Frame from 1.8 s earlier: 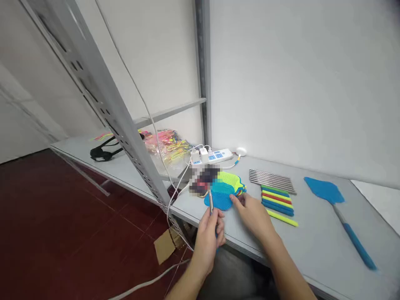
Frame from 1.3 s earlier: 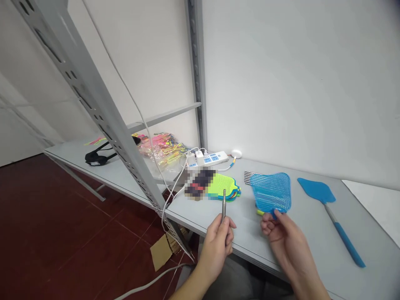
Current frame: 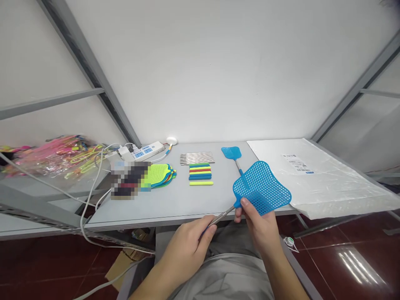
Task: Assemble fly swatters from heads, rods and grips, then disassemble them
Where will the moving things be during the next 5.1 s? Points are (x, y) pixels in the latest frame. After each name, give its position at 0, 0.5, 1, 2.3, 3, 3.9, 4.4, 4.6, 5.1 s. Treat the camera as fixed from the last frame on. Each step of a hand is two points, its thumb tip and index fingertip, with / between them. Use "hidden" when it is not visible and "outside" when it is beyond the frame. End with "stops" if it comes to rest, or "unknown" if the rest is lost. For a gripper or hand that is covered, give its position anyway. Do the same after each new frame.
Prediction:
blue mesh swatter head: (262, 188) (250, 192) (251, 202) (292, 181) (352, 178) (344, 191) (359, 206) (374, 204) (371, 196)
telescopic metal rod with blue grip: (214, 222) (212, 222) (216, 221) (227, 223) (236, 213) (233, 213) (238, 221) (238, 214) (241, 214)
left hand: (214, 228)/(222, 223) (209, 229)/(215, 233) (211, 229)/(214, 220) (214, 236)/(212, 242) (204, 227)/(199, 230) (201, 216)/(208, 233) (203, 221)/(206, 242) (174, 220)/(175, 243) (125, 225)/(128, 249)
right hand: (241, 201)/(242, 204) (233, 205)/(236, 213) (221, 214)/(223, 221) (266, 195)/(262, 197) (273, 198)/(265, 202) (252, 203)/(245, 208) (224, 224)/(218, 225) (254, 209)/(247, 211) (287, 198)/(279, 202)

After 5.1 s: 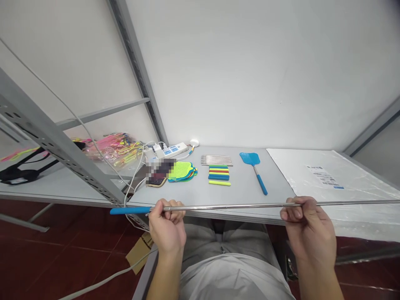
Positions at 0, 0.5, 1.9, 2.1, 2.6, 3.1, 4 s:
blue mesh swatter head: (396, 201) (395, 195) hidden outside (390, 191) (343, 193) (288, 191)
telescopic metal rod with blue grip: (259, 206) (258, 202) (291, 201) (288, 203) (252, 203) (223, 204) (209, 205)
left hand: (165, 200)/(166, 218) (194, 200)/(201, 216) (196, 197)/(204, 204) (206, 199)/(213, 209) (167, 192)/(175, 194) (137, 198)/(147, 201) (153, 200)/(165, 198)
right hand: (307, 199)/(298, 203) (272, 198)/(264, 200) (274, 201)/(266, 209) (257, 204)/(249, 211) (272, 199)/(267, 198) (314, 192)/(301, 193) (287, 191)/(264, 188)

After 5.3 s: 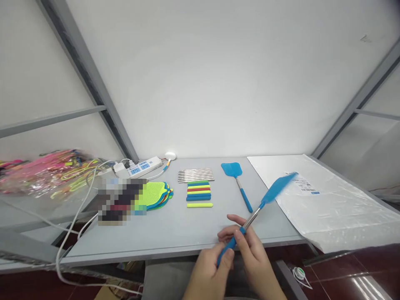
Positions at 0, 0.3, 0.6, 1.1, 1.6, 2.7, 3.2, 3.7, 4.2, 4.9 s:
blue mesh swatter head: (279, 187) (258, 159) (246, 168) (242, 166) (239, 166) (239, 165) (234, 166) stops
telescopic metal rod with blue grip: (242, 231) (260, 197) (251, 186) (247, 185) (245, 185) (245, 184) (239, 183) (237, 184) (238, 185) (230, 184)
assembled blue fly swatter: (240, 185) (240, 185) (238, 183) (239, 184) (239, 183) (240, 183) (237, 183) (234, 182) (235, 183) (229, 181)
left hand: (231, 247)/(234, 267) (251, 230)/(248, 238) (253, 214)/(252, 200) (244, 214)/(249, 195) (247, 212)/(249, 194) (220, 196)/(225, 190) (185, 198)/(189, 194) (187, 202)/(192, 196) (187, 201)/(192, 197) (153, 209)/(148, 195)
right hand: (240, 228)/(230, 218) (257, 194)/(256, 188) (253, 186)/(252, 185) (249, 189)/(248, 188) (249, 190)/(248, 189) (241, 194)/(246, 186) (239, 195)/(243, 186) (239, 190)/(241, 188) (241, 189)/(241, 187) (185, 200)/(181, 200)

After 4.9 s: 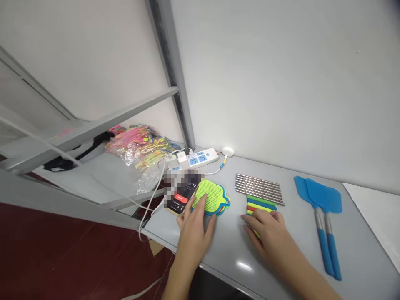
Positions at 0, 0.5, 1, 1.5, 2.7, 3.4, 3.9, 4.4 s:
lime green mesh swatter head: (211, 196) (211, 201) (233, 191) (216, 199) (209, 196) stops
blue mesh swatter head: hidden (214, 186) (208, 200) (182, 199) (242, 212) (229, 236) (233, 240) (231, 240)
telescopic metal rod: hidden hidden hidden hidden (257, 176) (278, 220) (266, 224) (339, 240)
blue handle grip: hidden hidden hidden hidden hidden (263, 227) (262, 230) (323, 242)
left hand: (211, 216)/(208, 197) (208, 222)/(208, 204) (205, 217)/(207, 205) (173, 219)/(170, 215) (232, 234)/(243, 228) (232, 261)/(241, 264) (247, 272)/(248, 262) (282, 264)/(279, 251)
right hand: (249, 223)/(242, 218) (230, 208)/(218, 202) (255, 200)/(243, 196) (236, 209)/(221, 205) (264, 175)/(264, 179) (294, 232)/(290, 233) (277, 234)/(273, 229) (327, 252)/(322, 245)

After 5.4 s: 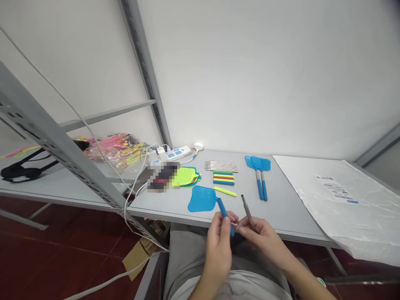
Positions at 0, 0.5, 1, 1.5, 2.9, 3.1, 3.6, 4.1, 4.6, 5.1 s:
blue mesh swatter head: (202, 199) (202, 199) (202, 199) (202, 199) (202, 199) (202, 199) (202, 199) (201, 200) (201, 212) (271, 196)
telescopic metal rod: (248, 212) (270, 203) (259, 195) (261, 196) (253, 203) (254, 203) (256, 202) (181, 195) (177, 199) (236, 210)
blue handle grip: (224, 214) (224, 211) (228, 205) (230, 206) (232, 207) (236, 206) (241, 204) (178, 205) (176, 209) (226, 217)
left hand: (228, 216)/(234, 220) (223, 215)/(225, 208) (224, 211)/(228, 205) (225, 212)/(229, 203) (220, 199)/(227, 197) (220, 198)/(233, 199) (234, 194)/(242, 200) (183, 209)/(186, 204) (177, 209)/(184, 208) (227, 220)/(231, 210)
right hand: (240, 225)/(238, 231) (264, 200)/(254, 209) (253, 192)/(248, 199) (255, 190)/(250, 198) (263, 192)/(246, 194) (263, 194)/(246, 200) (262, 193)/(245, 194) (198, 212)/(200, 189) (202, 216)/(194, 204) (282, 194)/(275, 191)

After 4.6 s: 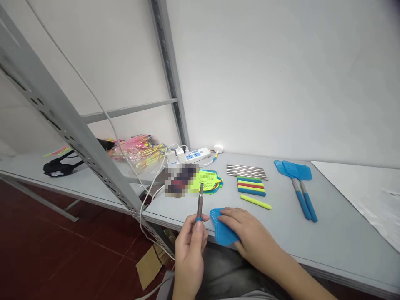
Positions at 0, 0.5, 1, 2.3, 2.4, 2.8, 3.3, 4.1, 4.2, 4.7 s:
blue mesh swatter head: (225, 226) (329, 215) (354, 214) (348, 213) (348, 213) (349, 214) (346, 211) (348, 211) (346, 211) (374, 217)
telescopic metal rod: (200, 208) (277, 232) (286, 219) (281, 217) (282, 217) (281, 218) (282, 222) (284, 229) (285, 227) (292, 223)
blue handle grip: (199, 221) (263, 242) (272, 220) (269, 219) (269, 219) (269, 219) (271, 225) (272, 230) (273, 229) (279, 224)
left hand: (200, 221)/(207, 219) (266, 244)/(270, 230) (276, 225)/(277, 224) (270, 224)/(272, 219) (270, 224)/(272, 219) (269, 225)/(272, 218) (270, 230)/(275, 219) (274, 236)/(276, 231) (276, 235)/(278, 230) (277, 228)/(283, 222)
right hand: (230, 233)/(218, 215) (352, 216)/(336, 210) (392, 228)/(360, 218) (359, 216)/(348, 217) (359, 216)/(349, 218) (358, 215)/(349, 217) (356, 214)/(346, 217) (324, 219)/(332, 233) (322, 218)/(331, 232) (334, 221)/(345, 243)

